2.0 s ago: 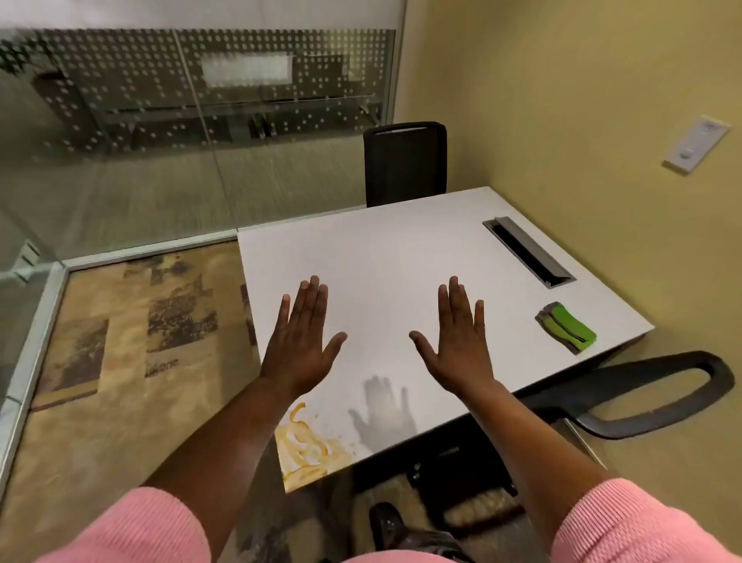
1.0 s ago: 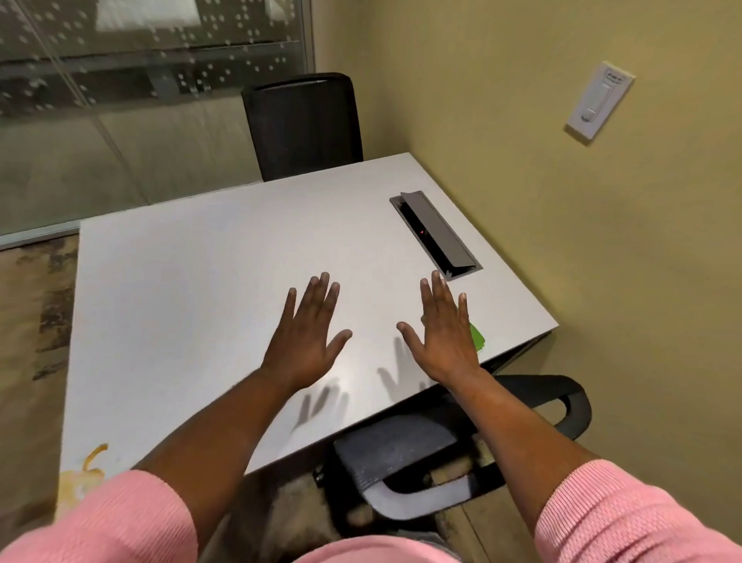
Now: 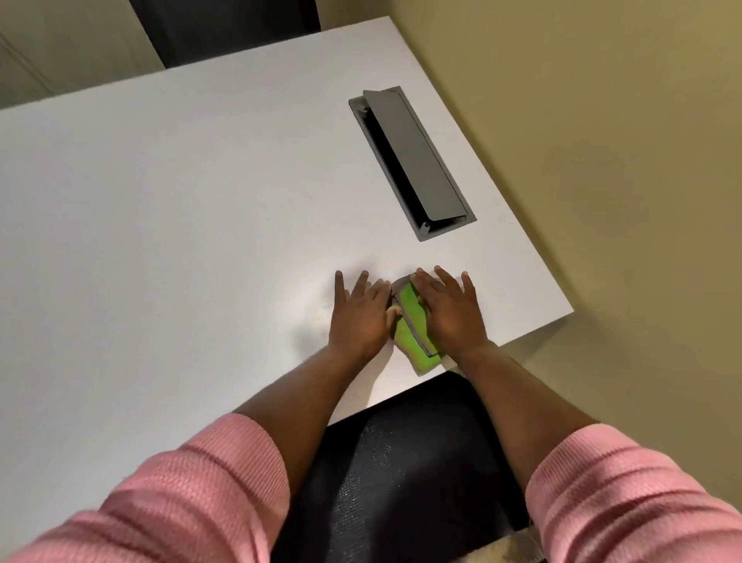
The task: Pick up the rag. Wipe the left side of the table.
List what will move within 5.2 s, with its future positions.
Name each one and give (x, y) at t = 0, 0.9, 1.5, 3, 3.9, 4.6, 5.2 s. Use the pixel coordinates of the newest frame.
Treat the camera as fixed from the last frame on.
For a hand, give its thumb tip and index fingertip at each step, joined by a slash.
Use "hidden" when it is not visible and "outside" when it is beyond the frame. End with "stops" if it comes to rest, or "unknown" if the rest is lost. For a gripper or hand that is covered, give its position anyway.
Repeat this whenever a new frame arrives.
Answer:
green rag with gray trim: (417, 326) (409, 329) (322, 319) outside outside outside outside
left hand: (395, 303)/(388, 287) (383, 303)/(376, 310) (287, 303)/(292, 307) outside (13, 521)/outside outside outside
right hand: (432, 306)/(416, 280) (420, 297)/(409, 289) (359, 311)/(343, 287) outside (21, 465)/(11, 431) (6, 489)/(19, 448) outside/(12, 449)

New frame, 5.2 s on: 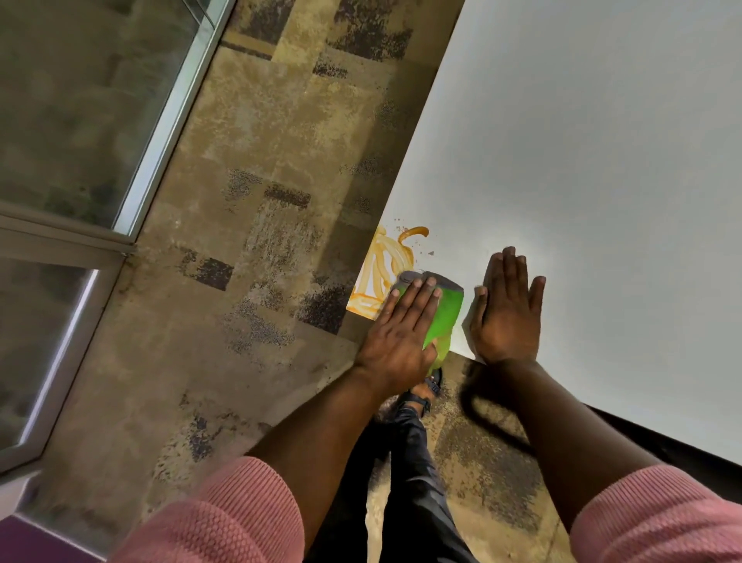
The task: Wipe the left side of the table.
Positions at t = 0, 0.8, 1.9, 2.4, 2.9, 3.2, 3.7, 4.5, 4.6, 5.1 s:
green rag with gray trim: (428, 316) (416, 321) (399, 288) (383, 294) (419, 223) (432, 258) (445, 261) (405, 220) (394, 241) (400, 219)
left hand: (432, 341)/(432, 289) (423, 345)/(413, 297) (408, 308)/(389, 264) (394, 307)/(370, 268) (432, 238)/(409, 195) (439, 280)/(433, 232) (450, 280)/(453, 232) (410, 232)/(382, 201) (400, 251)/(370, 219) (406, 228)/(376, 200)
right hand: (487, 287)/(505, 257) (485, 290)/(505, 258) (470, 288)/(491, 256) stops

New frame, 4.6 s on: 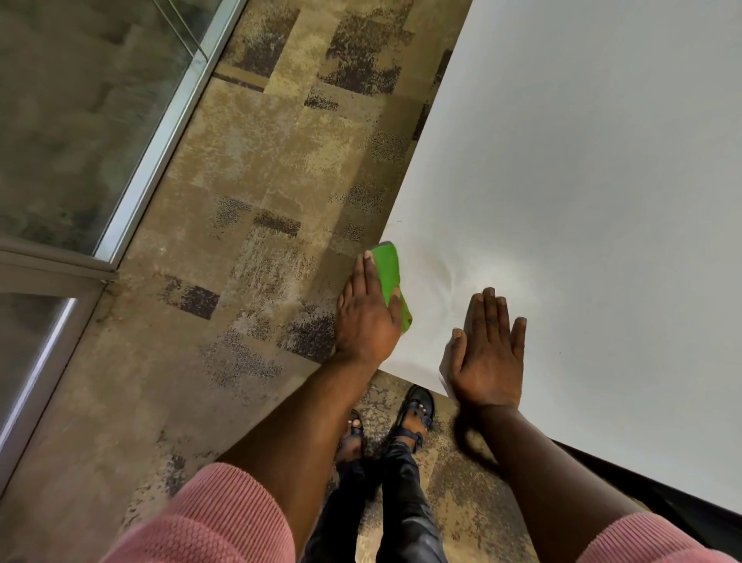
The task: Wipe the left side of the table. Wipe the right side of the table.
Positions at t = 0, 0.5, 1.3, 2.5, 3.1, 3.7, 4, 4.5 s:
green rag with gray trim: (387, 282) (394, 259) (362, 366) (442, 314) (422, 295) (435, 276) (422, 245) (407, 244)
left hand: (394, 292)/(363, 259) (400, 269)/(369, 239) (366, 363)/(332, 323) (403, 289)/(423, 252) (380, 222)/(395, 189) (432, 183)/(446, 144) stops
right hand: (463, 335)/(485, 298) (463, 334)/(484, 298) (420, 342)/(413, 336) (446, 336)/(447, 320) (392, 311)/(414, 296) (411, 275)/(444, 254) (391, 240)/(419, 215) (375, 244)/(401, 215)

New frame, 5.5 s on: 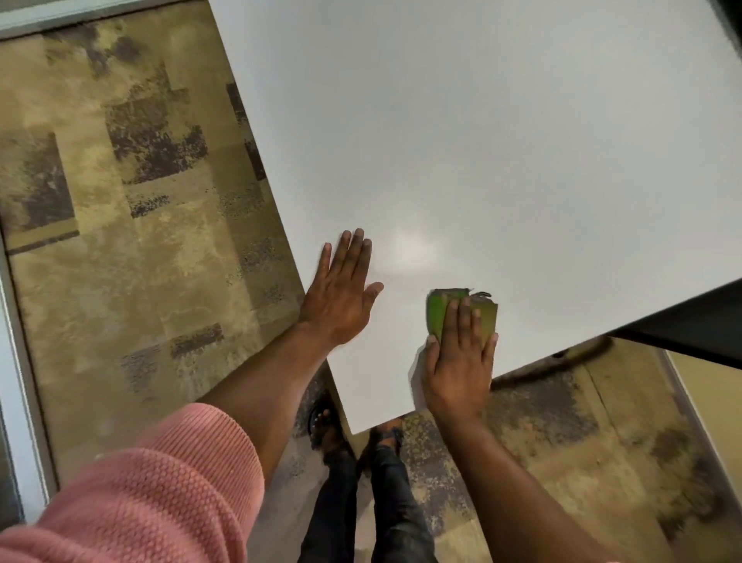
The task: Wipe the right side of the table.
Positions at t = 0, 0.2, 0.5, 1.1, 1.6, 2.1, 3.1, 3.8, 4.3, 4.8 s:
green rag with gray trim: (460, 324) (430, 335) (489, 298) (471, 296) (418, 363) (447, 376) (424, 387) (400, 394) (414, 398) (400, 388)
left hand: (374, 281)/(361, 242) (375, 283)/(362, 243) (373, 282)/(361, 243) (372, 283)/(363, 243) (388, 314)/(397, 272) (392, 349)/(423, 317) (392, 347)/(423, 318) (393, 345)/(422, 318) (368, 346)/(396, 312) (351, 362)/(372, 321)
right hand: (430, 341)/(449, 307) (406, 348)/(415, 309) (469, 303)/(485, 270) (454, 310)/(466, 276) (385, 372)/(420, 347) (432, 374)/(472, 374) (403, 390)/(447, 389) (378, 400)/(418, 397) (408, 402)/(444, 412) (370, 391)/(408, 369)

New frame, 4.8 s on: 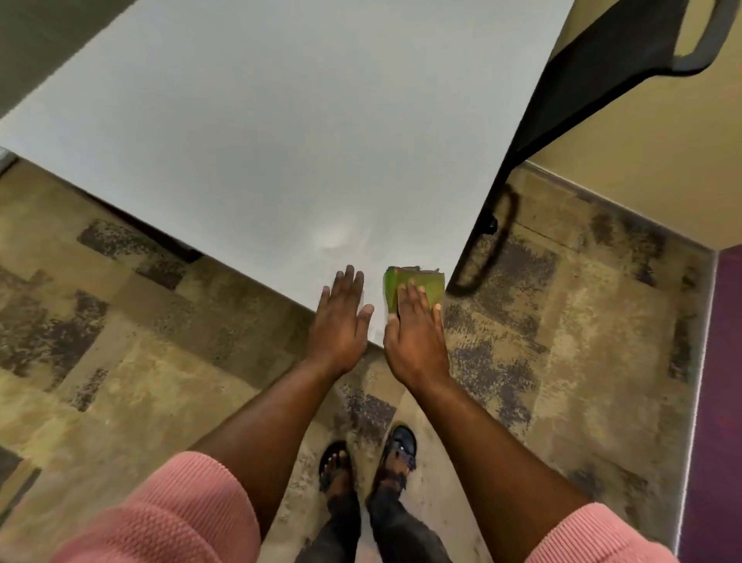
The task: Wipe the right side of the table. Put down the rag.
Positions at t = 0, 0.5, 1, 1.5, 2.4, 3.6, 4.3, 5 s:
green rag with gray trim: (414, 296) (406, 288) (407, 306) (394, 326) (407, 350) (452, 313) (596, 75) outside
left hand: (369, 307)/(359, 274) (420, 314)/(392, 276) (425, 302)/(383, 300) (383, 341)/(359, 356) (421, 349)/(399, 368) (435, 306)/(408, 299) (524, 76)/outside outside
right hand: (397, 313)/(408, 283) (417, 281)/(408, 254) (402, 256)/(378, 242) (394, 268)/(375, 246) (391, 273)/(374, 246) (414, 271)/(395, 275) outside outside

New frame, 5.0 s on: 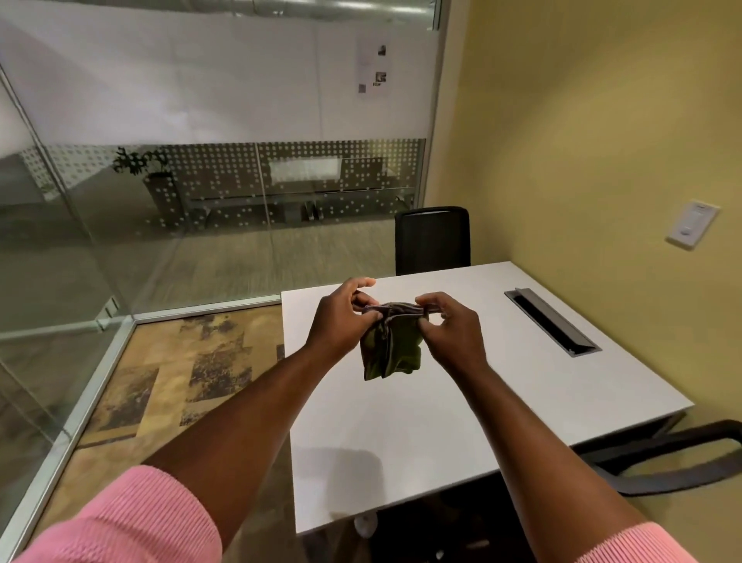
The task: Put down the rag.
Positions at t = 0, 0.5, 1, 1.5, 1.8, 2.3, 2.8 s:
green rag with gray trim: (392, 340) (421, 313) (514, 318) (594, 351) (602, 378) (606, 393) (605, 391)
left hand: (381, 313)/(373, 283) (412, 295)/(411, 272) (511, 302)/(515, 280) (585, 338)/(590, 323) (597, 361)/(602, 352) (606, 374)/(600, 366) (603, 386)/(584, 365)
right hand: (422, 320)/(418, 304) (450, 309)/(446, 295) (549, 316)/(553, 299) (618, 357)/(620, 344) (628, 385)/(627, 376) (633, 395)/(630, 390) (624, 396)/(627, 376)

